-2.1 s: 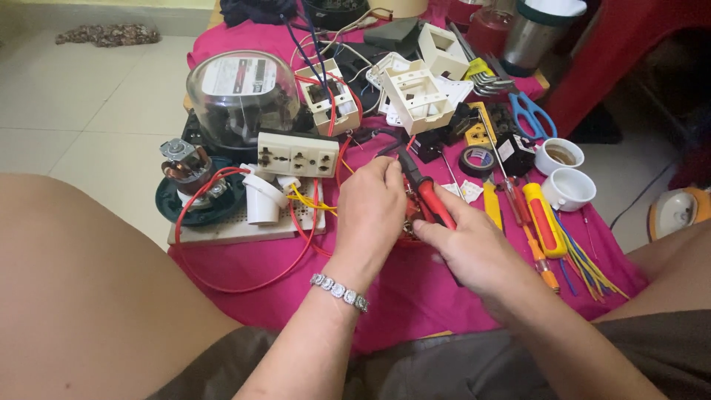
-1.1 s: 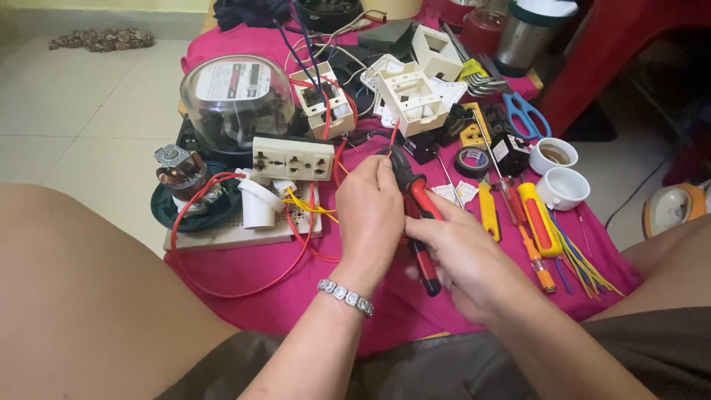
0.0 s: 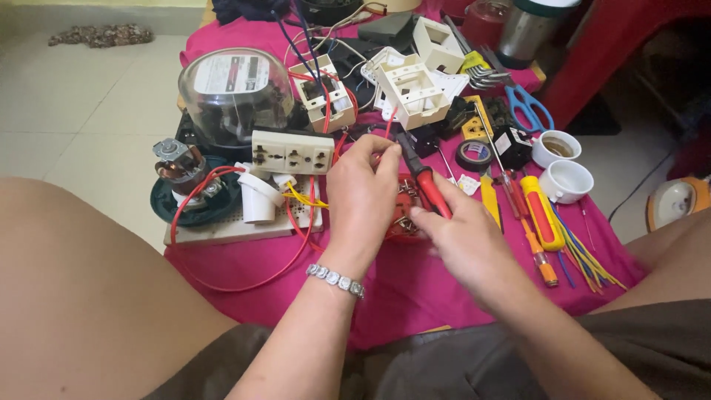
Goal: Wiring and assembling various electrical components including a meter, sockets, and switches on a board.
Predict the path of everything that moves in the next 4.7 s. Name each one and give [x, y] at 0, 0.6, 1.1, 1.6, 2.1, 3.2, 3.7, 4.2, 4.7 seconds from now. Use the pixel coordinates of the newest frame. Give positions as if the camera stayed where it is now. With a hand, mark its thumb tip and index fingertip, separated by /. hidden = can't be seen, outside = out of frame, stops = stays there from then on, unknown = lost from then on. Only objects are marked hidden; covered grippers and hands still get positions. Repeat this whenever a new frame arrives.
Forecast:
red and black cutting pliers: [423, 181] [410, 194] [409, 195] [435, 186] [424, 183] stops
short red wire: [388, 132] [367, 137] [365, 142] [380, 144] [366, 146] [367, 140] [373, 142] [367, 141] [360, 144]
left hand: [393, 152]/[398, 151] [387, 162]/[389, 168] [387, 165]/[386, 175] [394, 160]/[399, 165] [379, 151]/[385, 154] [379, 150]/[386, 153] [380, 152]/[384, 162] [380, 153]/[384, 161] [375, 147]/[376, 154]
right hand: [415, 217]/[430, 180] [403, 234]/[408, 189] [407, 234]/[399, 196] [416, 202]/[420, 173] [417, 205]/[435, 174] [413, 209]/[428, 167] [416, 210]/[426, 155] [414, 211]/[421, 160] [416, 206]/[420, 161]

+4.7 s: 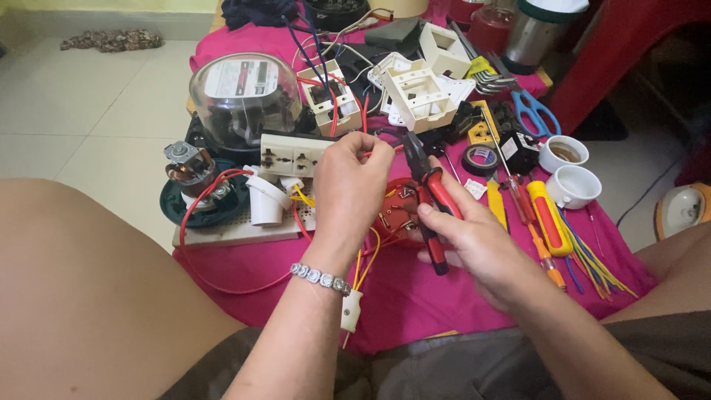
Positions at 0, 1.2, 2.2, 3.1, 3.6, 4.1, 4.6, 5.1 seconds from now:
red and black cutting pliers: [428, 186] [426, 196] [425, 192] [422, 196] [465, 170] [437, 188] [427, 194] [426, 193]
short red wire: [368, 147] [372, 142] [370, 138] [375, 143] stops
left hand: [383, 150]/[384, 157] [384, 158]/[394, 163] [391, 151]/[394, 154] [396, 161]/[401, 170] [405, 163]/[406, 172] [375, 151]/[393, 160] [383, 150]/[393, 158] [387, 149]/[393, 165]
right hand: [424, 208]/[427, 163] [416, 214]/[410, 219] [412, 215]/[409, 206] [405, 227]/[396, 214] [444, 181]/[436, 188] [433, 225]/[428, 204] [421, 229]/[424, 197] [421, 229]/[426, 194]

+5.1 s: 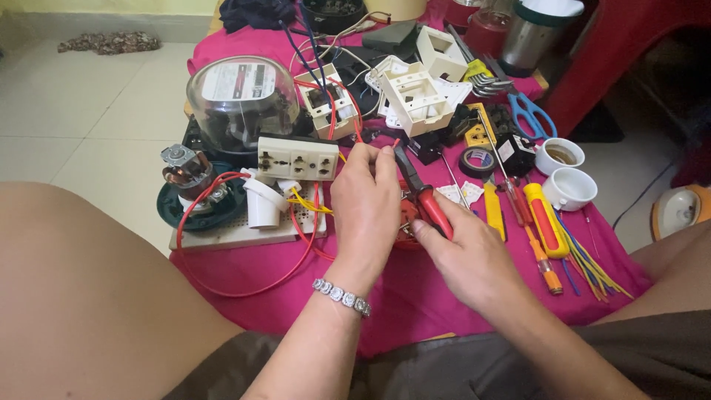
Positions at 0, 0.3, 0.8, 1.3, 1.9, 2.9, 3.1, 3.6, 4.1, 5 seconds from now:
left hand: [386, 154]/[392, 169] [388, 157]/[389, 155] [390, 154]/[392, 142] [394, 159]/[395, 150] [400, 161]/[398, 152] [395, 160]/[398, 156] stops
right hand: [419, 233]/[424, 198] [429, 227]/[440, 177] [436, 219]/[461, 166] [430, 226]/[455, 167] [437, 223]/[459, 167] [418, 228]/[431, 182] [404, 230]/[413, 197] [412, 224]/[414, 201] [412, 222]/[416, 199] [412, 226]/[407, 209]

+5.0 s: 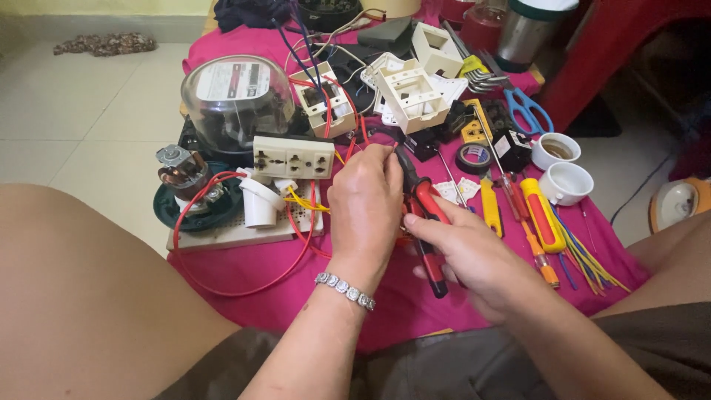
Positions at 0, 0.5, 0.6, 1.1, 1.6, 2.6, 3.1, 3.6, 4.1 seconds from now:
red and black cutting pliers: [419, 199] [419, 195] [418, 195] [420, 197] [416, 201] [449, 191] [442, 212] [432, 225] [432, 225]
short red wire: [370, 147] [369, 144] [369, 144] [371, 147] [364, 146] [379, 147] [376, 142] [378, 141] [402, 158]
left hand: [391, 158]/[392, 155] [393, 159]/[394, 156] [393, 159]/[393, 157] [397, 167]/[391, 162] [396, 169]/[393, 166] [377, 150]/[384, 148] [381, 143]/[385, 138] [391, 147]/[397, 138] [405, 162]/[421, 169]
right hand: [408, 221]/[403, 204] [408, 216]/[401, 205] [409, 218]/[401, 207] [413, 216]/[400, 208] [410, 209]/[395, 213] [443, 219]/[458, 191] [441, 233]/[461, 190] [431, 205]/[446, 177] [438, 165]/[430, 152]

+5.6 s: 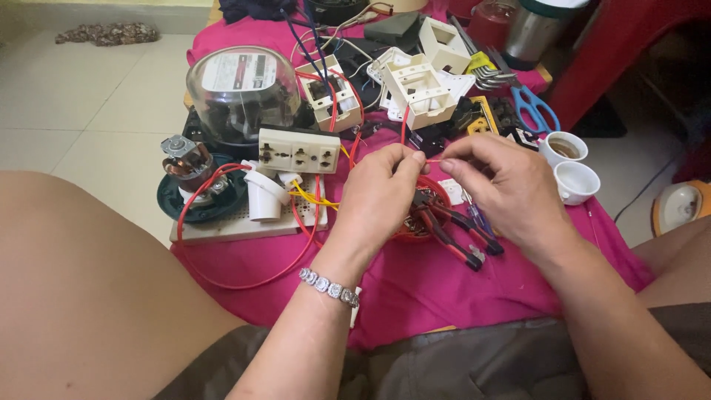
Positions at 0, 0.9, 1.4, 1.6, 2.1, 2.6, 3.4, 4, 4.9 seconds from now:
short red wire: [413, 157] [406, 147] [402, 145] [408, 151] [408, 147] [417, 145] [413, 146] [411, 152] [360, 125]
left hand: [415, 159]/[427, 173] [414, 157]/[423, 160] [409, 152]/[416, 159] [413, 158]/[422, 164] [413, 152]/[424, 154] [424, 154]/[432, 156] [420, 153]/[428, 157] [426, 157]/[429, 151] [369, 131]/[363, 129]
right hand: [450, 167]/[442, 158] [444, 168]/[436, 175] [430, 185]/[434, 156] [440, 167]/[432, 168] [463, 143]/[456, 159] [456, 148]/[445, 167] [456, 157]/[447, 160] [451, 152]/[452, 142] [439, 245]/[452, 209]

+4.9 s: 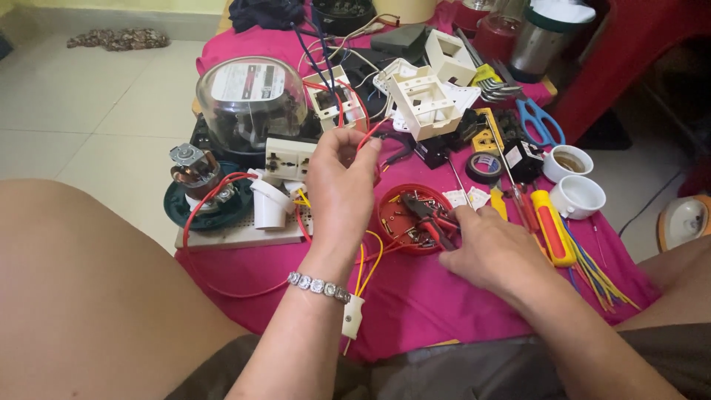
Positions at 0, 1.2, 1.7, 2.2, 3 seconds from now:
red and black cutting pliers: [437, 224] [446, 194] stops
short red wire: [367, 138] [372, 146] [376, 148] [385, 158] [386, 157]
left hand: [375, 145]/[369, 142] [391, 146]/[384, 139] [394, 146]/[387, 144] [410, 159]/[403, 155] [411, 160]/[406, 158]
right hand: [443, 257]/[457, 221] [439, 215]/[441, 199] [440, 217]/[435, 205] [438, 216]/[442, 199] [437, 220]/[436, 204]

